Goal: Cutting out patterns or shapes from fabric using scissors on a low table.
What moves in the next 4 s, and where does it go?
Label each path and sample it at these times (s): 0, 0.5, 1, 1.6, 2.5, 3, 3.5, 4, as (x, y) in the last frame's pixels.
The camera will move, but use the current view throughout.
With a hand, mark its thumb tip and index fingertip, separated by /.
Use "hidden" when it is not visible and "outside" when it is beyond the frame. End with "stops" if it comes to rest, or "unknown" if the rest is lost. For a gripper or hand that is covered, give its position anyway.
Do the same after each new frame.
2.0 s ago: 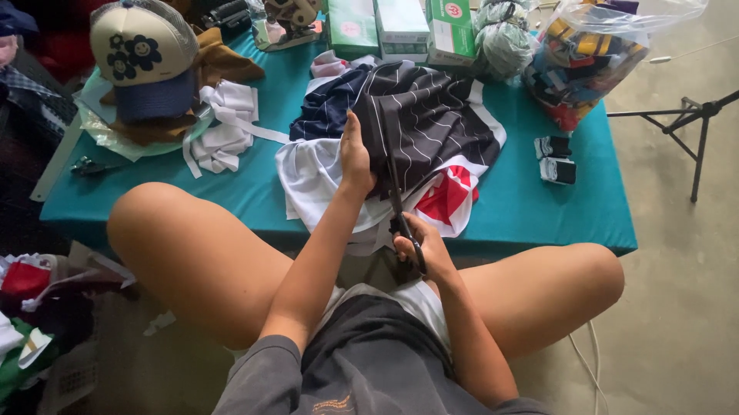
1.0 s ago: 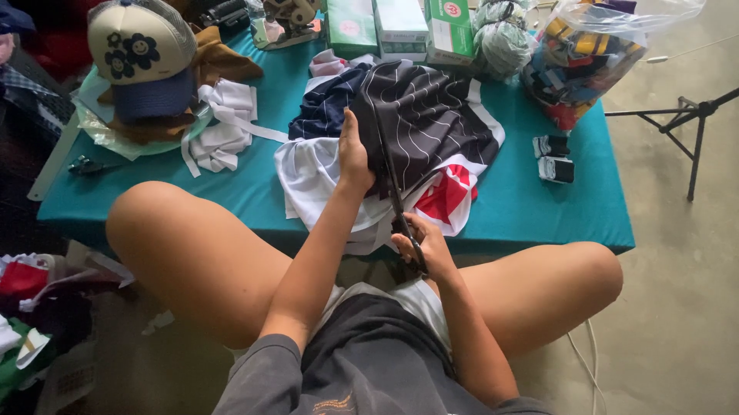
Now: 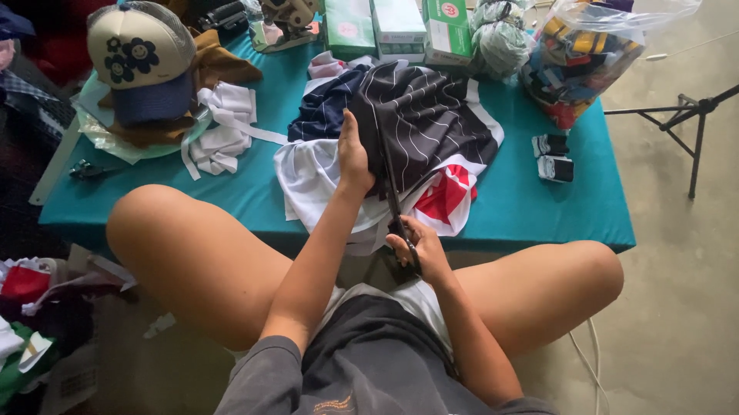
large black scissors: (393, 207) (399, 203) (403, 198) (404, 197) (403, 197) (403, 199) (413, 219) (478, 184)
left hand: (344, 120)/(349, 114) (357, 123)/(363, 117) (367, 127)/(370, 121) (367, 131)/(369, 123) (366, 129)/(368, 123) (368, 128)/(369, 121) (365, 130)/(373, 123) (375, 138)/(374, 137)
right hand: (387, 238)/(387, 222) (393, 232)/(392, 213) (396, 230)/(391, 208) (394, 225)/(392, 207) (390, 223)/(390, 212) (390, 224)/(390, 214) (425, 253)/(413, 261) (450, 198)/(472, 214)

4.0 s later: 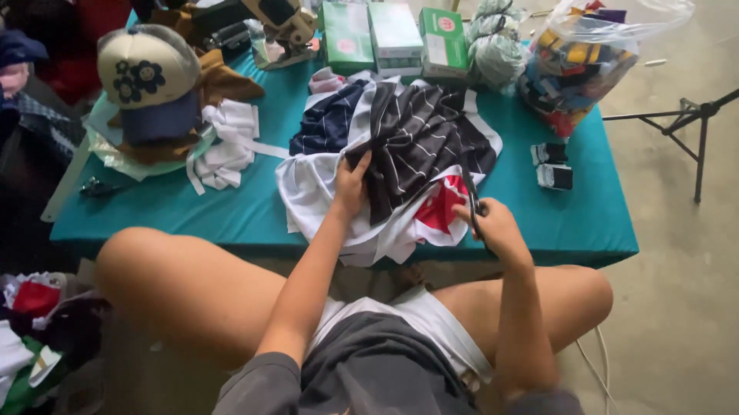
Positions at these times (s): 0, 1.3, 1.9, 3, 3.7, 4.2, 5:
large black scissors: (472, 194) (487, 206) stops
left hand: (373, 149)/(372, 147) (341, 136)/(303, 111) (315, 112)/(316, 111) (352, 139)/(347, 139) (370, 139)/(372, 135) (384, 166)/(365, 166) (390, 140)/(375, 137)
right hand: (447, 207)/(469, 223) (404, 197)/(409, 171) (502, 110)/(486, 120) (456, 148)/(454, 130) (424, 166)/(422, 150) (408, 190)/(417, 176) (424, 195)/(429, 188)

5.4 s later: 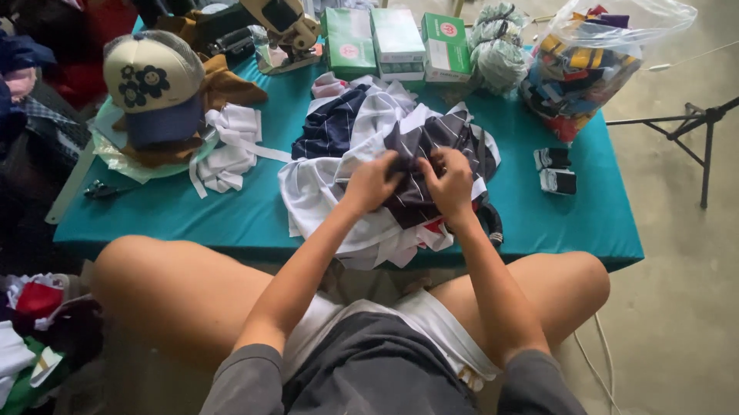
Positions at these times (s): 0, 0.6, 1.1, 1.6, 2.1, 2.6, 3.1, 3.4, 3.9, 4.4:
large black scissors: (486, 212) (486, 212) (486, 212) (486, 212) (486, 212) (488, 209) (489, 206) (488, 185) (492, 186) (444, 212)
black fabric with white pinstripes: (432, 161) (444, 169) (439, 183) (451, 174) (404, 152) (418, 155) (413, 154) stops
left hand: (400, 175)/(398, 161) (417, 190)/(425, 171) (423, 212)/(428, 196) (446, 191)/(438, 178) (373, 137)/(371, 148) (376, 122)/(379, 121) (368, 121)/(374, 127) (361, 128)/(374, 131) (369, 124)/(372, 145) (347, 123)/(361, 129)
right hand: (419, 159)/(432, 157) (491, 152)/(485, 152) (481, 159)/(482, 159) (499, 141)/(492, 139) (421, 149)/(427, 146) (473, 213)/(487, 206) (476, 202)/(497, 197) (497, 186)/(486, 191) (486, 181)/(485, 198) (468, 253)/(441, 231)

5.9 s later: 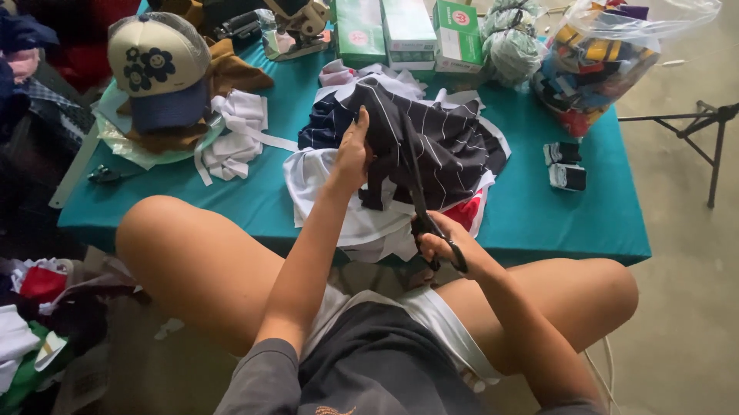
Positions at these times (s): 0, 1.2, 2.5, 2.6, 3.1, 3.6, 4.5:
large black scissors: (419, 203) (418, 197) (418, 198) (418, 198) (474, 192) (411, 210) (416, 212)
left hand: (359, 117)/(373, 114) (368, 113)/(384, 122) (367, 117)/(385, 113) (366, 113)/(385, 117) (369, 106)/(378, 108) (370, 114)/(373, 131) (359, 99)/(364, 124)
right hand: (422, 235)/(411, 217) (414, 232)/(411, 219) (416, 236)/(414, 220) (419, 237)/(416, 220) (469, 231)/(474, 206) (421, 262)/(408, 228) (436, 257)/(415, 243)

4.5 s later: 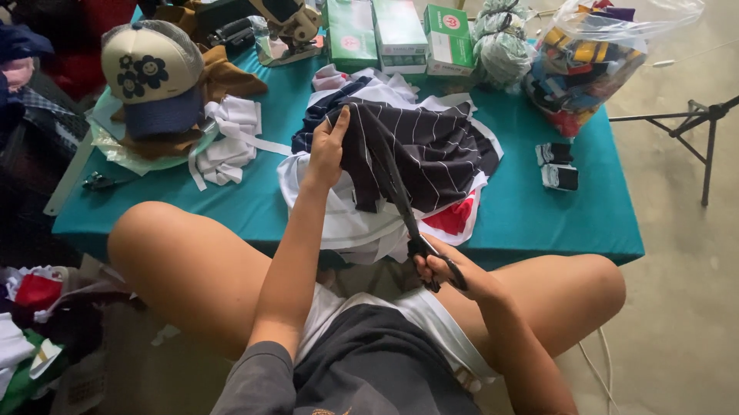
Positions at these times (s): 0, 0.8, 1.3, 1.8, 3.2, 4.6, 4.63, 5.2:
left hand: (348, 104)/(354, 128) (389, 135)/(396, 155) (365, 120)/(376, 134) (380, 129)/(384, 143) (385, 127)/(386, 144) (353, 120)/(366, 143) (353, 120)/(366, 144) (361, 122)/(372, 148)
right hand: (428, 258)/(408, 245) (413, 245)/(408, 223) (399, 252)/(401, 230) (395, 259)/(402, 233) (397, 251)/(400, 227) (395, 247)/(395, 223) stops

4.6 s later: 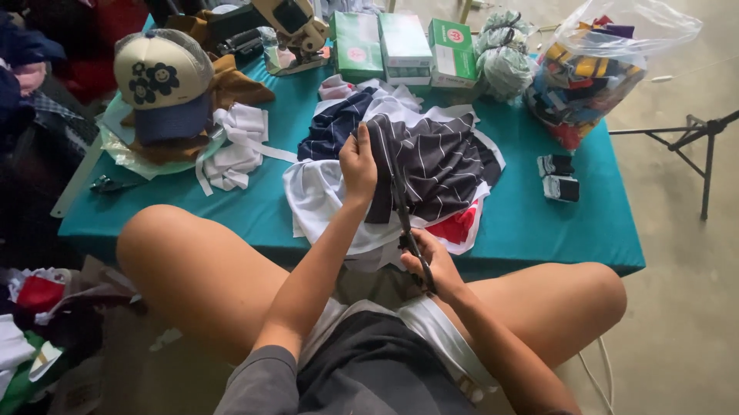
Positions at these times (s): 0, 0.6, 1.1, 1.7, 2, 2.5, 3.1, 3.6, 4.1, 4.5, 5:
large black scissors: (403, 212) (404, 211) (405, 211) (406, 213) (403, 213) (406, 214) (406, 215) (406, 214) (406, 215) (404, 216) (420, 219)
left hand: (359, 130)/(371, 153) (367, 132)/(377, 158) (365, 132)/(376, 158) (365, 130)/(375, 156) (363, 128)/(374, 155) (366, 128)/(376, 155) (366, 127)/(375, 152) (367, 127)/(376, 152) (365, 128)/(374, 152) (362, 129)/(373, 153) (343, 128)/(356, 139)
right hand: (398, 256)/(398, 232) (400, 255)/(397, 231) (400, 256)/(397, 231) (401, 253)/(399, 234) (402, 256)/(396, 235) (407, 257)/(398, 236) (403, 256)/(398, 238) (401, 256)/(399, 239) (402, 256)/(400, 241) (403, 253)/(399, 241) (431, 251)/(420, 247)

